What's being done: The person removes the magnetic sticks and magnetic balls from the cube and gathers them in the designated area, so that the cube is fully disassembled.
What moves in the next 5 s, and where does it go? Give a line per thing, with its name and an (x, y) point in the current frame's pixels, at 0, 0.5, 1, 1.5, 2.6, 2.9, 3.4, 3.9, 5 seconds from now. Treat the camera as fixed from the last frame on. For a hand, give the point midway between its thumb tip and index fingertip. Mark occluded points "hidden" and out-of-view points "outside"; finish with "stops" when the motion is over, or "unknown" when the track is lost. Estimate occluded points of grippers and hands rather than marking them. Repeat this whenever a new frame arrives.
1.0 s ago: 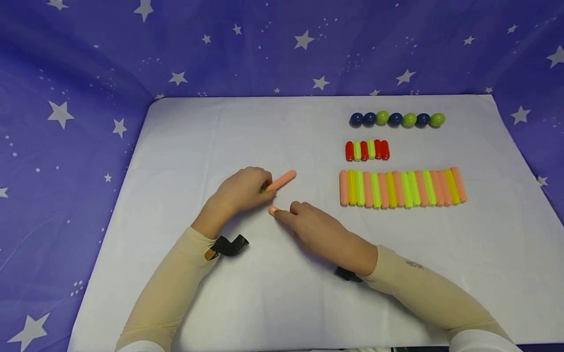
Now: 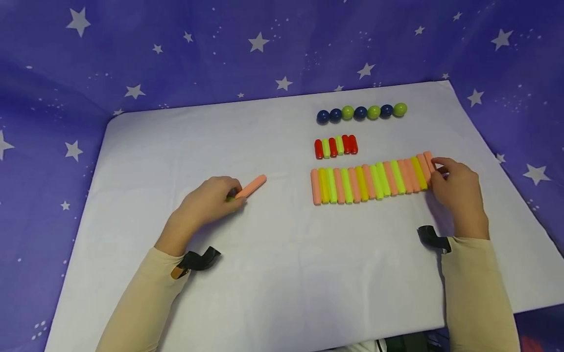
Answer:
pink magnetic stick: (251, 187) (260, 191) (259, 212) (262, 213) (252, 190) (252, 184) (254, 174) (255, 175) (274, 162)
green magnetic ball: (231, 198) (234, 200) (245, 185) (253, 188) (284, 174) (344, 131) (425, 108) (409, 105) (411, 108)
left hand: (240, 201) (246, 201) (251, 198) (250, 201) (252, 193) (253, 188) (253, 175) (255, 176) (272, 161)
right hand: (436, 162) (433, 163) (345, 183) (273, 191) (286, 171) (348, 128) (428, 105) (416, 105) unknown

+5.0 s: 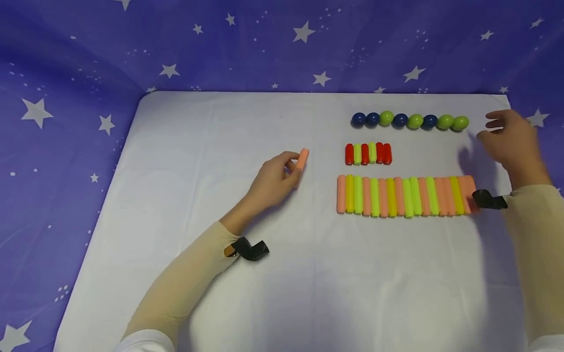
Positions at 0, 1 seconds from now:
pink magnetic stick: (301, 162) (326, 178)
left hand: (300, 162) (325, 168)

